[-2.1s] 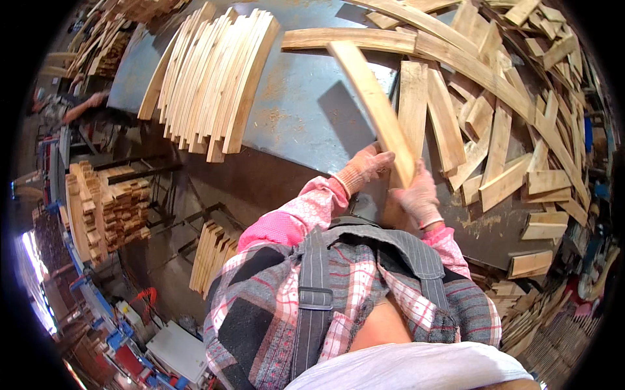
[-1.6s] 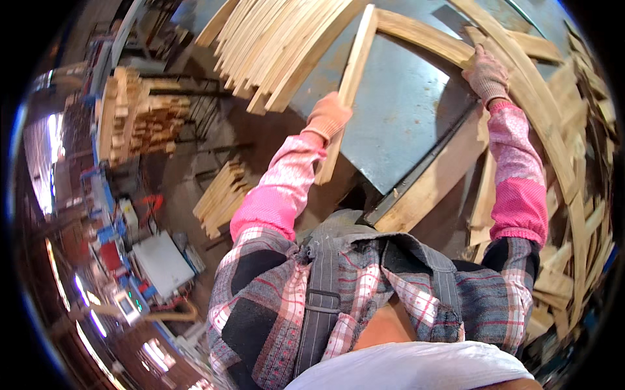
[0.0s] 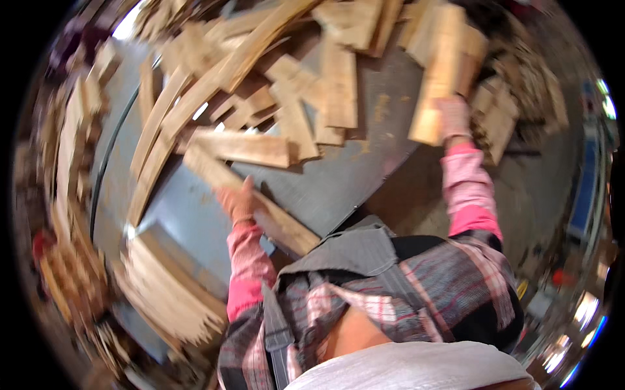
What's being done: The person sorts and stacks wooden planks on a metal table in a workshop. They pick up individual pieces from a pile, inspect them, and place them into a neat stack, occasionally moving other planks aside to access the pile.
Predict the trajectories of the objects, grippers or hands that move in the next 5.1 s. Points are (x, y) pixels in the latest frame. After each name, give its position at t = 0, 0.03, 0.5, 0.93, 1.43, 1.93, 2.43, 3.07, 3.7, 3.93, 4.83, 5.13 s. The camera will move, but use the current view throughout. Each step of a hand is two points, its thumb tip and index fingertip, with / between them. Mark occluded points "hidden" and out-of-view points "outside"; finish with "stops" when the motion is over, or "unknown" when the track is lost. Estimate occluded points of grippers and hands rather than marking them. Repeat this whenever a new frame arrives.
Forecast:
curved wooden plank: (249, 198) (255, 193) (237, 210) (203, 273) (182, 263) (178, 266) (180, 273) stops
curved wooden plank: (151, 175) (151, 175) (151, 175) (151, 175) (151, 175) (145, 198) (169, 214) (174, 234) (181, 247) (186, 253) (192, 257) (192, 264)
curved wooden plank: (156, 119) (156, 119) (156, 119) (156, 119) (156, 119) (156, 119) (156, 119) (143, 132) (182, 232) (181, 240) (196, 251) (197, 259)
curved wooden plank: (259, 41) (259, 41) (259, 41) (212, 97) (185, 87) (168, 122) (168, 122) (168, 122) (168, 122) (168, 122) (186, 259) (190, 267)
short wooden plank: (437, 73) (458, 73) (463, 57) (463, 57) (463, 57) (463, 57) (463, 57) (463, 57) (463, 57) (463, 57) hidden hidden
left hand: (249, 181)/(220, 187) (250, 181)/(219, 187) (240, 204)/(222, 201) (194, 265)/(188, 261) (181, 263)/(174, 262) (183, 270)/(172, 267) (181, 232)/(179, 236) (177, 246)/(189, 228) (182, 242)/(184, 238) (187, 246)/(191, 241) (204, 249)/(202, 253) (208, 248)/(193, 257)
right hand: (441, 107)/(443, 109) (449, 101)/(451, 102) (294, 79)/(294, 66) (197, 140)/(201, 141) (217, 98)/(221, 95) (166, 158)/(154, 145) (186, 237)/(194, 221) (172, 115)/(167, 99) (224, 251)/(214, 221) (223, 258)/(216, 232) (208, 255)/(210, 243) (221, 259)/(227, 252)

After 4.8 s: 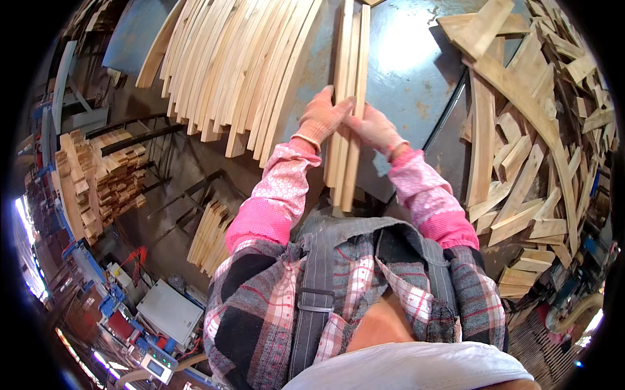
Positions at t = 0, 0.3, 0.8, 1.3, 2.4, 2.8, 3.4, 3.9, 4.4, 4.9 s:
curved wooden plank: (340, 93) (331, 97) (315, 112) (304, 64) (176, 30) (160, 20) hidden hidden hidden hidden
curved wooden plank: (350, 97) (339, 102) (332, 118) (312, 75) (185, 32) (169, 23) hidden hidden hidden hidden
curved wooden plank: (359, 102) (346, 108) (349, 117) (332, 83) (188, 29) (177, 21) stops
curved wooden plank: hidden hidden hidden (412, 15) (412, 15) (436, 46) stops
curved wooden plank: hidden hidden hidden hidden (504, 37) (504, 37) (508, 72) (477, 50) outside (208, 29)
left hand: (347, 103)/(328, 93) (354, 111)/(320, 83) (311, 61)/(315, 66) (305, 104)/(293, 77) (182, 60)/(175, 47) (207, 6)/(200, 5) unknown
right hand: (348, 116)/(353, 107) (348, 134)/(348, 132) (404, 136)/(401, 138) (416, 72)/(426, 65) (261, 14)/(273, 3) (365, 66)/(374, 58) (492, 119)/(512, 124) (469, 85)/(464, 85) (371, 75)/(352, 66) (360, 39)/(343, 36)

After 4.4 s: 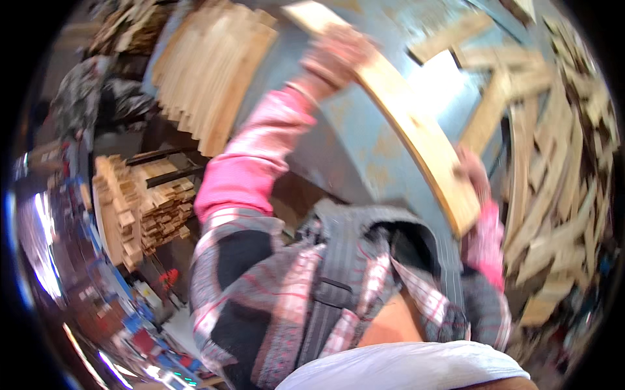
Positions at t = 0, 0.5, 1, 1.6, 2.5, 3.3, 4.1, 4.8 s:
curved wooden plank: (485, 112) (485, 112) (480, 126) (489, 124) (499, 110) (436, 81) (395, 84) (352, 96)
curved wooden plank: (395, 107) (324, 105) (255, 61) (222, 84) stops
flat wooden plank: (449, 37) (449, 37) (449, 37) (449, 37) (488, 41) (426, 67) (379, 78) (344, 94)
flat wooden plank: (493, 57) (493, 57) (493, 57) (493, 57) (493, 57) (537, 76) (450, 79) (360, 98)
curved wooden plank: hidden hidden hidden (525, 86) (525, 86) (521, 70) (438, 89) (365, 103)
left hand: (359, 62)/(380, 47) (261, 95)/(261, 76) (204, 86)/(203, 90) (314, 46)/(308, 33) (464, 71)/(454, 48) (386, 118)/(404, 127) (360, 144)/(364, 143) (352, 141)/(346, 122)
right hand: (456, 172)/(434, 153) (437, 125)/(421, 118) (463, 171)/(456, 171) (449, 167)/(480, 174) (466, 162)/(489, 165) (482, 88)/(514, 105) (429, 136)/(461, 119) (353, 149)/(370, 137)

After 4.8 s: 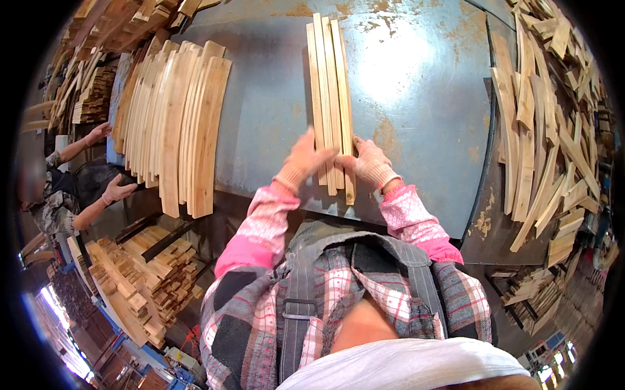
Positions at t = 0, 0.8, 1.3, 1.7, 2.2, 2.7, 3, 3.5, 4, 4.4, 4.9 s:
curved wooden plank: (325, 102) (303, 113) (298, 111) (292, 114) (215, 118) (201, 122) stops
flat wooden plank: (316, 102) (298, 108) (293, 106) (288, 104) (207, 120) (192, 121) stops
flat wooden plank: (335, 102) (311, 112) (306, 111) (299, 113) (226, 116) (221, 124) stops
curved wooden plank: (346, 109) (319, 116) (314, 115) (305, 118) (235, 119) (218, 147) (190, 96) (168, 119) stops
flat wooden plank: hidden hidden hidden hidden hidden hidden (446, 59) (411, 51) (351, 111) (442, 73) (466, 80)
curved wooden plank: hidden hidden hidden hidden hidden hidden hidden hidden (559, 78) (559, 78) (456, 1)
curved wooden plank: hidden hidden hidden hidden hidden hidden hidden hidden (513, 44) (513, 44) (494, 26)
left hand: (339, 153)/(324, 132) (307, 110)/(310, 97) (311, 112)/(307, 100) (300, 115)/(301, 103) (236, 140)/(206, 128) (204, 127)/(203, 106) (165, 144)/(160, 138) (336, 54)/(335, 18) (350, 120)/(346, 118) (433, 84)/(427, 71) (408, 18)/(415, 3)
right hand: (342, 161)/(353, 141) (325, 171)/(328, 163) (315, 172)/(318, 165) (303, 168)/(321, 148) (224, 180)/(244, 153) (269, 189)/(260, 148) (351, 107)/(359, 102) (495, 144)/(513, 140) (466, 151)/(470, 143) (446, 151)/(442, 143) (539, 55)/(544, 46)

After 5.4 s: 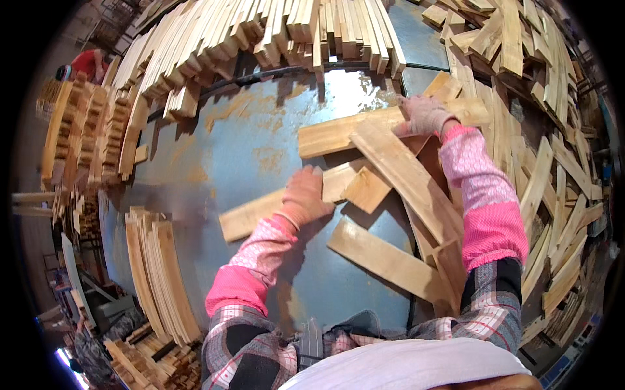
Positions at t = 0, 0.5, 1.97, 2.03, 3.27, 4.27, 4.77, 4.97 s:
curved wooden plank: (288, 200) (227, 371) (282, 366) (274, 369) (257, 353) (258, 348) (267, 345) (270, 351)
curved wooden plank: (391, 123) (421, 171) (300, 298) (282, 300) (271, 301) (273, 307) (273, 307) (275, 312)
curved wooden plank: hidden hidden (376, 361) (376, 361) (376, 361) (382, 286) (383, 307) (389, 305)
curved wooden plank: hidden hidden (407, 323) (407, 323) (407, 323) (407, 323) (382, 308) (391, 303)
left hand: (326, 205)/(315, 178) (214, 267)/(242, 259) (264, 279)/(269, 274) (268, 282)/(265, 274) (255, 282)/(256, 273) (274, 286)/(267, 280) stops
right hand: (400, 132)/(401, 99) (423, 195)/(425, 158) (291, 304)/(305, 292) (286, 311)/(293, 299) (418, 307)/(421, 299) (463, 279)/(463, 263) (459, 281)/(464, 245) (460, 268)/(465, 248)

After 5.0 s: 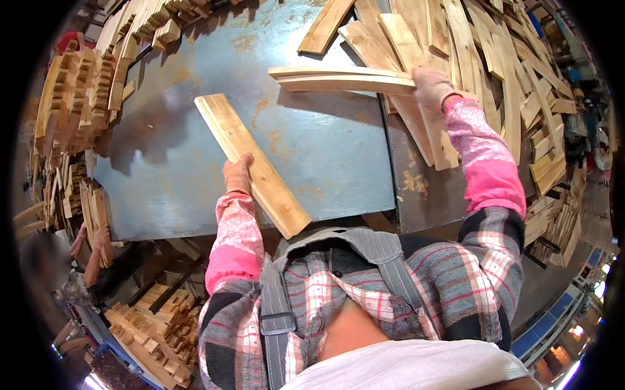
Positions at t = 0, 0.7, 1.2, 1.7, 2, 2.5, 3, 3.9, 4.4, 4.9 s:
curved wooden plank: (249, 168) (259, 151) (248, 164) (185, 187) (171, 187) (155, 184) (165, 154) stops
curved wooden plank: (256, 164) (268, 149) (253, 160) (193, 185) (173, 187) (158, 183) (171, 153) stops
curved wooden plank: (347, 74) (280, 151) (261, 152) (208, 177) (169, 180) (161, 181) (178, 150) stops
curved wooden plank: (352, 85) (271, 154) (261, 162) (206, 185) (181, 190) (161, 184) (174, 152) stops
bunch of curved wooden planks: (405, 58) (411, 92) (401, 89) (307, 145) (231, 153) (165, 182) (187, 145) stops
flat wooden plank: hidden hidden hidden (387, 62) (387, 62) (387, 62) (372, 72) (290, 107) (296, 105) (298, 105)
flat wooden plank: (327, 24) (327, 24) (327, 24) (327, 24) (327, 24) (327, 24) (327, 24) (290, 86) (298, 90) (298, 89)
flat wooden plank: hidden hidden hidden hidden hidden hidden (383, 56) (383, 56) (315, 87) (316, 98)
left hand: (250, 155)/(243, 156) (271, 141)/(235, 140) (248, 142)/(243, 137) (179, 169)/(189, 142) (162, 171)/(179, 155) (181, 190)/(156, 184) (179, 132)/(168, 120) (315, 134)/(300, 123) (304, 134)/(289, 128) (310, 121)/(274, 110)
right hand: (419, 93)/(419, 80) (427, 133)/(446, 115) (405, 128)/(418, 108) (337, 156)/(317, 152) (266, 175)/(261, 174) (188, 229)/(198, 215) (351, 71)/(382, 55) (323, 107)/(338, 89) (310, 155)/(310, 143) (437, 37)/(464, 48)

